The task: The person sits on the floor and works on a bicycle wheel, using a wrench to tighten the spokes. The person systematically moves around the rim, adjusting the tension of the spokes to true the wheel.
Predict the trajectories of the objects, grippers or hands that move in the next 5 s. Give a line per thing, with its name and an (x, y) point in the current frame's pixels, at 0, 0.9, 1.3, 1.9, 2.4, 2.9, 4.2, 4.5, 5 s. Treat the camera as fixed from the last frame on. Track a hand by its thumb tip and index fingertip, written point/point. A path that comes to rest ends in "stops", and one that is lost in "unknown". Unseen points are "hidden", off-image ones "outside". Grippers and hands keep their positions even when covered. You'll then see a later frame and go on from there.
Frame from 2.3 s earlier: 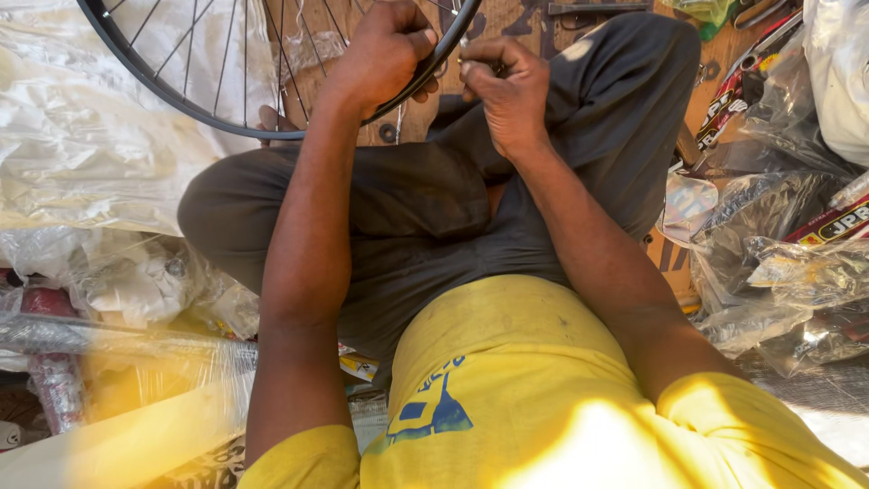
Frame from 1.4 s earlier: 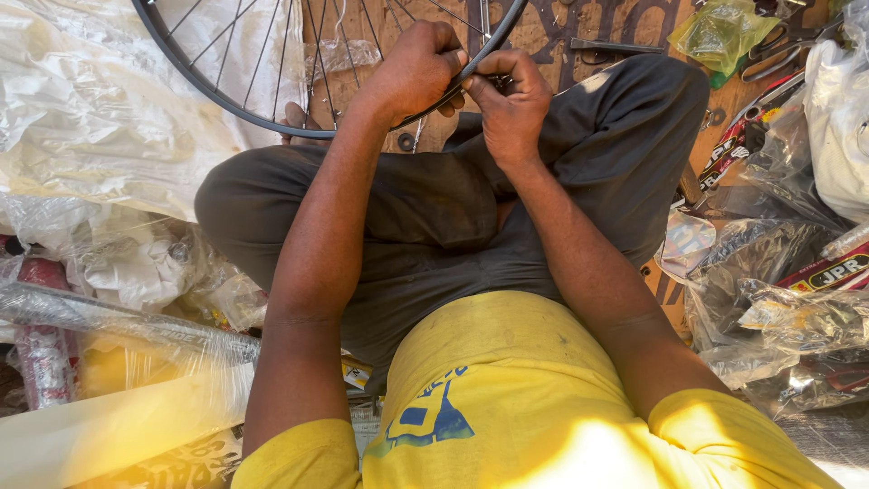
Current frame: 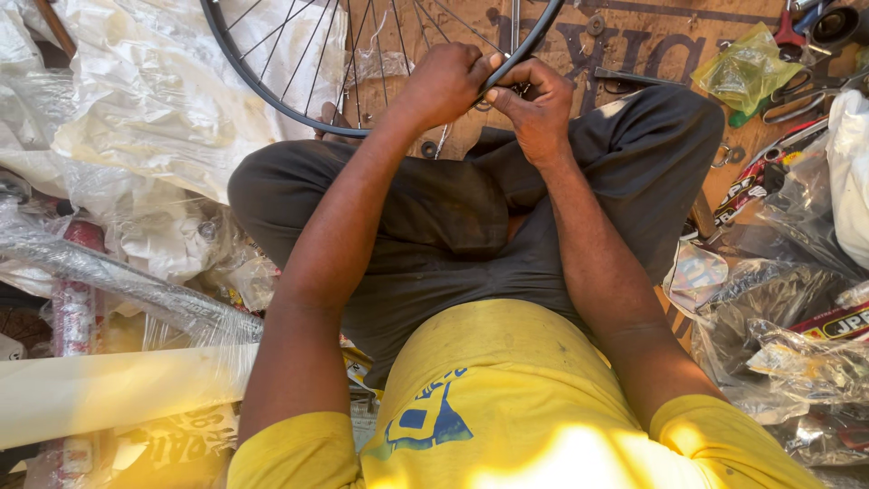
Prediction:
black spoked bicycle wheel: (380, 41) (393, 37) (395, 32) (384, 19) (385, 28) (386, 42) (378, 51) (377, 46) (378, 30)
left hand: (495, 58)/(476, 71) (466, 94)/(443, 107) (428, 24)/(408, 16) outside outside (445, 28)/(452, 29) (494, 39)/(485, 48) (491, 37)/(484, 47) (487, 61)/(482, 49)
right hand: (492, 88)/(497, 80) (572, 64)/(577, 45) (558, 39)/(557, 34) (556, 32)/(557, 35) (548, 38)/(551, 39) (543, 45)/(546, 41) (503, 85)/(507, 83) (502, 84)/(518, 77) (502, 78)/(514, 68)

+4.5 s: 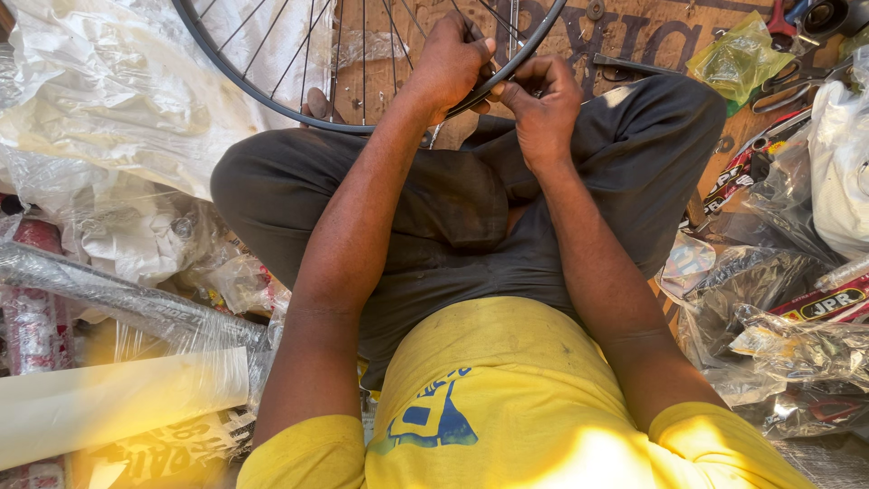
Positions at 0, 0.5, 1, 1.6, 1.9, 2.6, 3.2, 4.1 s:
black spoked bicycle wheel: (369, 41) (373, 24) (371, 1) (373, 4) (368, 10) (375, 14) (370, 15) (366, 43)
left hand: (491, 35)/(483, 44) (487, 61)/(483, 48) (510, 52)/(496, 58) (508, 52)/(496, 53) (503, 59)/(491, 61) (483, 83)/(463, 90) (447, 100)/(444, 96) (481, 73)/(484, 82)
right hand: (501, 84)/(518, 77) (503, 79)/(515, 69) (508, 82)/(518, 69) (510, 74)/(516, 67) (518, 78)/(519, 69) (591, 55)/(593, 36) (526, 65)/(536, 62) (510, 85)/(516, 77)

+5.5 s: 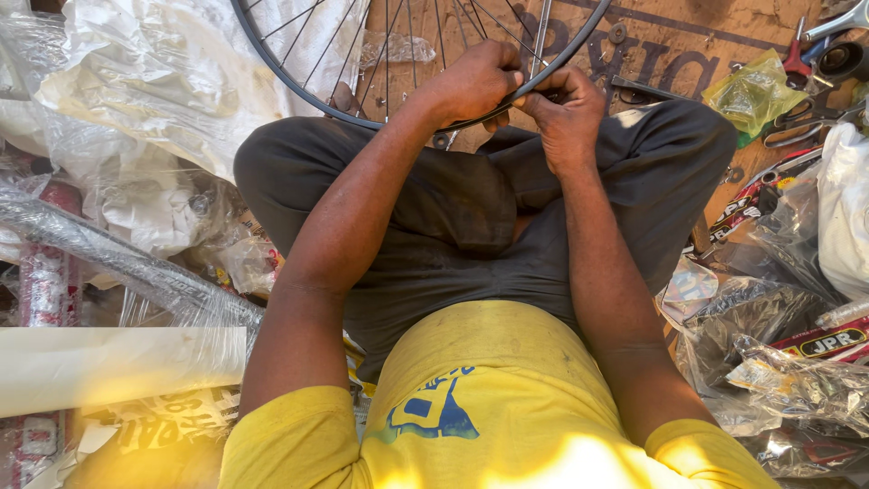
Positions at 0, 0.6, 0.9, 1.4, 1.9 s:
left hand: (519, 70)/(519, 80) (523, 68)/(509, 82) (514, 74)/(507, 88) (522, 69)/(497, 85) (505, 83)/(480, 95)
right hand: (516, 91)/(531, 86) (516, 95)/(529, 84) (518, 97)/(529, 87) (515, 100)/(525, 93) (635, 61)/(634, 44)

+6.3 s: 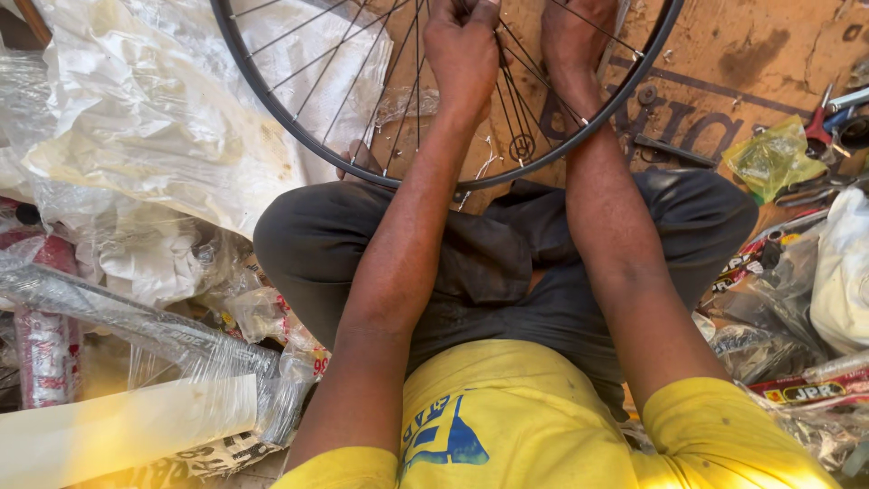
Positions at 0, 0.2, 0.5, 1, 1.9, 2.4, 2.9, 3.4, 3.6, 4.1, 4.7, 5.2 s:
black spoked bicycle wheel: (445, 61) (445, 68) (441, 64) (435, 74) (430, 93) (433, 102) (435, 102) (440, 99) (450, 99) (447, 94) (442, 91) (442, 88)
left hand: outside/(489, 8) (488, 4)/(487, 18) (485, 12)/(489, 37) (505, 87)/(498, 92) (549, 113)/(532, 105) (556, 111)/(540, 105) (553, 111)/(539, 106) (545, 133)/(534, 110) (549, 140)/(550, 127) (563, 131)/(546, 129) (568, 122)/(544, 129) (547, 133)/(553, 110)

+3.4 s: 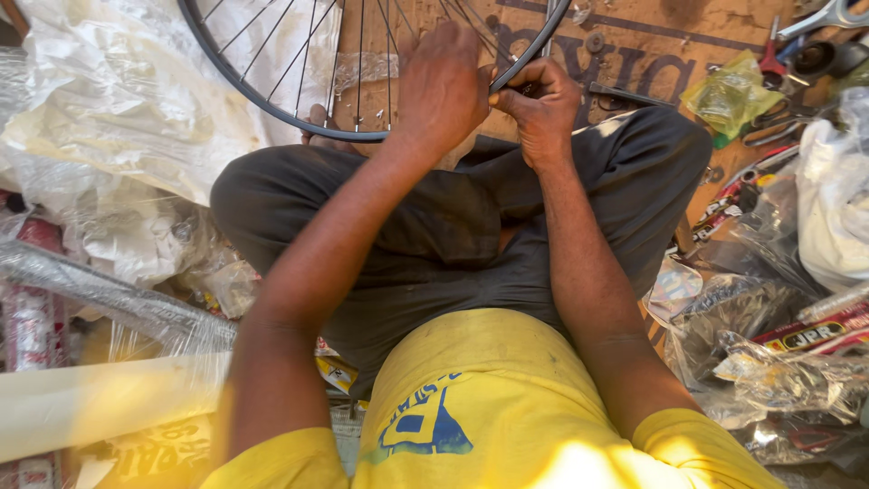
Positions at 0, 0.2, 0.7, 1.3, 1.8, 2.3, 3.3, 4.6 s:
black spoked bicycle wheel: (373, 43) (381, 41) (380, 37) (377, 37) (372, 29) (369, 28) (367, 26) (373, 12)
left hand: (484, 72)/(469, 49) (485, 76)/(486, 64) (501, 69)/(487, 72) (507, 61)/(487, 73) (482, 68)/(484, 43) (509, 25)/outside (499, 62)/(495, 52) (517, 47)/(504, 55)
right hand: (494, 88)/(512, 80) (496, 93)/(513, 83) (501, 89)/(511, 78) (501, 88)/(515, 80) (497, 90)/(513, 82) (484, 100)/(501, 92) (514, 83)/(522, 76) (507, 83)/(519, 70)

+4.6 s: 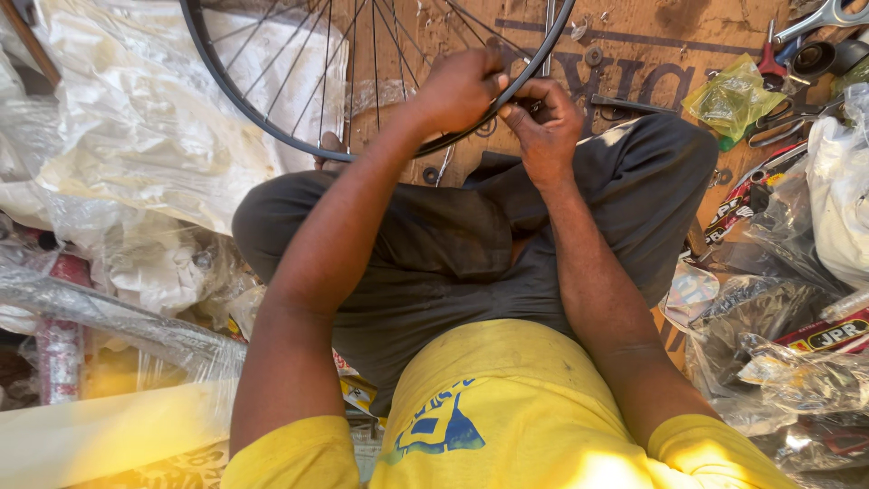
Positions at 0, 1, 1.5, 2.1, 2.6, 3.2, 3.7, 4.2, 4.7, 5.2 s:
black spoked bicycle wheel: (376, 49) (375, 66) (369, 67) (371, 65) (368, 68) (368, 71) (379, 67) (385, 76) (378, 61) (375, 46)
left hand: (511, 72)/(500, 79) (465, 88)/(451, 89) (475, 92)/(470, 84) (486, 88)/(482, 103) (484, 86)/(483, 99) (489, 92)/(474, 106) (485, 117)/(470, 120) (470, 133)/(465, 135) (442, 131)/(431, 126) (440, 34)/(407, 4)
right hand: (503, 105)/(514, 92) (575, 81)/(574, 69) (539, 88)/(538, 79) (495, 116)/(499, 115) (489, 113)/(503, 109) (486, 120)/(494, 112) (572, 81)/(562, 73) (570, 77)/(564, 64) (539, 75)/(546, 80) (539, 70)/(549, 77)

